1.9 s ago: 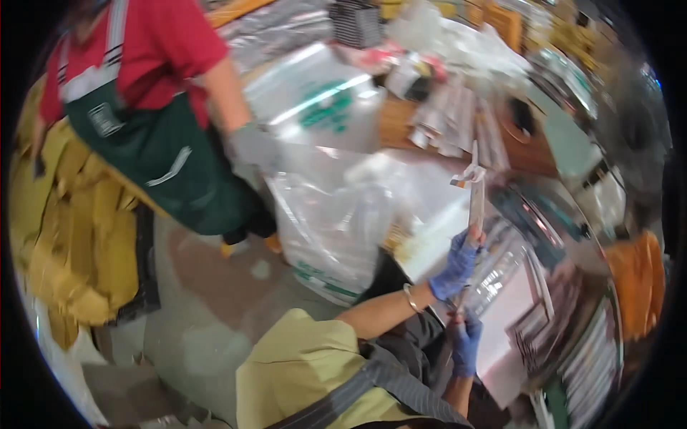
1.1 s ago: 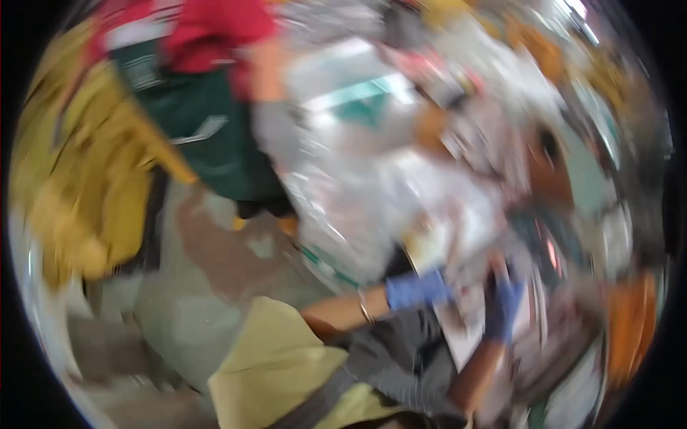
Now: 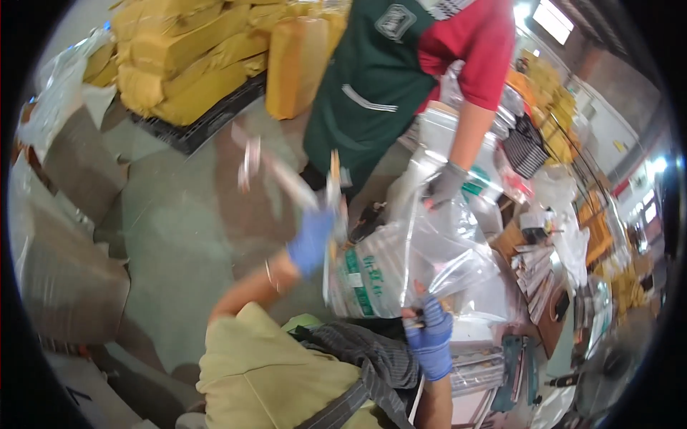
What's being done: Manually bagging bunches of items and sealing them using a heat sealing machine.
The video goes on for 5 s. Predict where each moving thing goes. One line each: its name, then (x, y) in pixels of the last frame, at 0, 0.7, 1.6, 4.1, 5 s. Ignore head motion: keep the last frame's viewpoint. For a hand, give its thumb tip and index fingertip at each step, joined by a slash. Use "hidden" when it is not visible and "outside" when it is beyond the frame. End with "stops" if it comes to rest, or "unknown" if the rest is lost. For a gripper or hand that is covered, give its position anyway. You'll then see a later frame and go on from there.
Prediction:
few long paper-wrapped packets: (295, 188) (478, 414) outside hidden hidden
bunch of long wrapped packets: hidden hidden hidden (473, 423) (540, 411)
large clear sack with green print: (413, 263) (439, 250) stops
left hand: (340, 213)/(343, 212) (464, 418)/(466, 415) outside (477, 428)/(471, 421) (478, 422)/(527, 395)
right hand: (409, 311)/(416, 292) (500, 423)/(499, 421) unknown

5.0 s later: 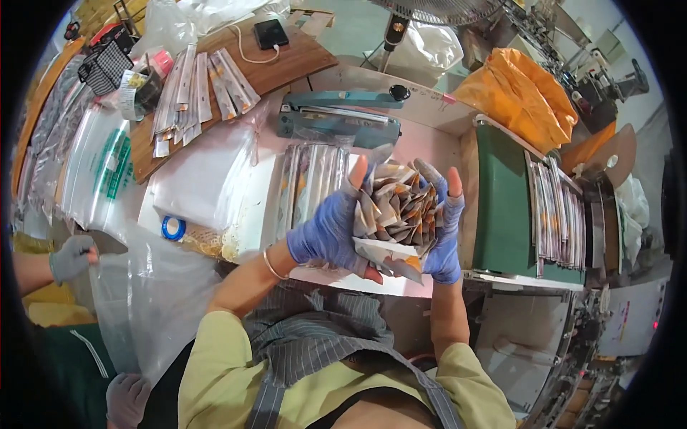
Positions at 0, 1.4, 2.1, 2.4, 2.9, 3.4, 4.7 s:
bunch of long wrapped packets: (399, 209) (326, 303) (312, 303) (328, 315) (337, 308) (397, 231) (362, 187)
small clear plastic bag: hidden (217, 176) (237, 197) (250, 203) (308, 195) (384, 238) (360, 181)
teal heat sealer: (340, 118) (340, 118) (340, 118) (340, 118) (340, 118) (340, 118) (326, 110)
left hand: (373, 282)/(367, 159) (203, 190)/(201, 190) (253, 245)/(252, 237) (244, 233)/(252, 209) (328, 247)/(339, 246) (347, 243)/(359, 216) (347, 140)/(351, 143)
right hand: (399, 261)/(454, 170) (294, 236)/(289, 235) (284, 231)/(281, 236) (312, 239)/(306, 246) (364, 238)/(372, 206) (415, 289)/(419, 275) (381, 69)/(382, 66)

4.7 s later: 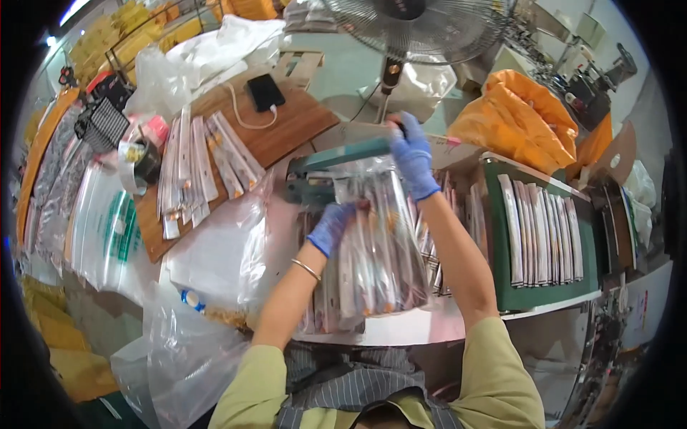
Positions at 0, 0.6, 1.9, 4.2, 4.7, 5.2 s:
filled clear bag of long packets: (320, 290) (320, 290) (215, 327) hidden hidden hidden
bunch of long wrapped packets: (381, 245) (351, 248) (166, 275) hidden hidden hidden
small clear plastic bag: (379, 238) (350, 244) (166, 274) hidden hidden hidden
bunch of long wrapped packets: (451, 231) (451, 231) (451, 231) (451, 231) (433, 235) (396, 302)
teal heat sealer: (338, 169) (356, 180) (349, 184) stops
large clear sack with green print: (182, 359) (182, 359) (182, 393) (178, 351) hidden hidden
left hand: (363, 201)/(367, 202) (283, 251)/(288, 247) (156, 394)/(141, 389) (112, 349)/(112, 344) (427, 234)/(400, 209) (436, 258)/(437, 265)
right hand: (391, 126)/(392, 122) (416, 162)/(415, 157) (176, 312)/(179, 297) (206, 374)/(203, 368) (463, 211)/(477, 213) (424, 257)/(417, 254)

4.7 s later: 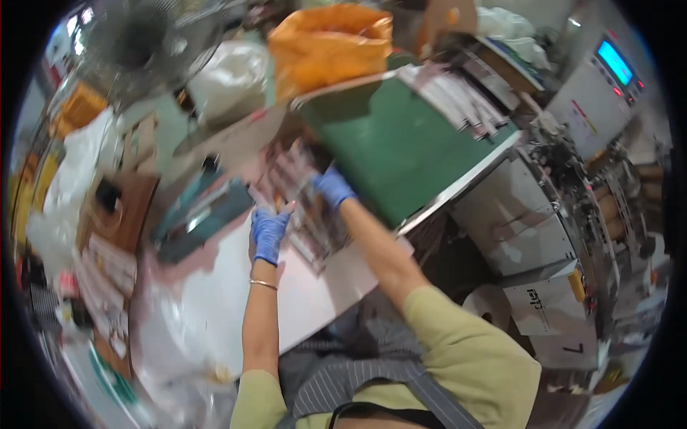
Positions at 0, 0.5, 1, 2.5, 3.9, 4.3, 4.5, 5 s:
bunch of long wrapped packets: (301, 204) (314, 281) hidden (286, 330) (288, 355) (294, 344) (299, 345) (298, 324)
small clear plastic bag: hidden hidden hidden hidden (171, 328) (183, 317) (182, 336) (206, 296)
left hand: (292, 207)/(261, 203) (318, 220)/(327, 224) (424, 217)/(432, 222) (248, 292)/(257, 281) (180, 339)/(182, 339) (202, 339)/(188, 334) (221, 339)/(204, 322) (269, 318)/(265, 311)
right hand: (308, 166)/(332, 155) (302, 228)/(299, 229) (292, 279)/(294, 209) (238, 290)/(221, 245) (222, 319)/(229, 325) (236, 302)/(240, 309) (224, 315)/(216, 316) (279, 300)/(267, 303)

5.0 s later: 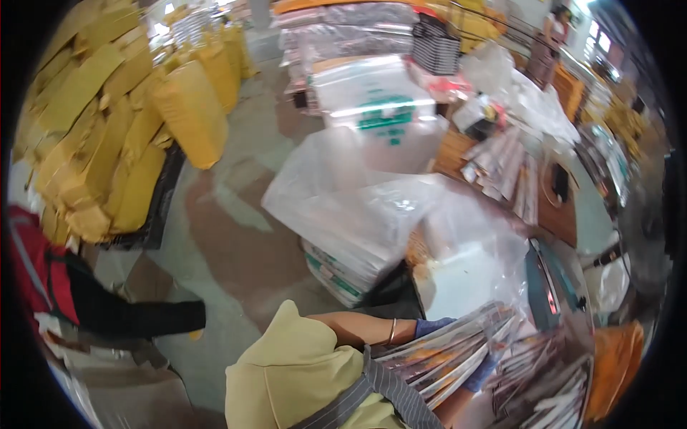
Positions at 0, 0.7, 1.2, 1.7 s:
bunch of long wrapped packets: (449, 352) (557, 313) (554, 309) (510, 325)
small clear plastic bag: (488, 273) (553, 316) (558, 305) (512, 321)
teal heat sealer: (547, 284) (547, 284) (547, 284) (554, 267)
left hand: (453, 324)/(455, 319) (558, 253)/(565, 253) (538, 323)/(559, 295) (528, 306)/(527, 305)
right hand: (481, 345)/(473, 329) (559, 349)/(563, 347) (578, 307)/(587, 305) (589, 286)/(590, 283)

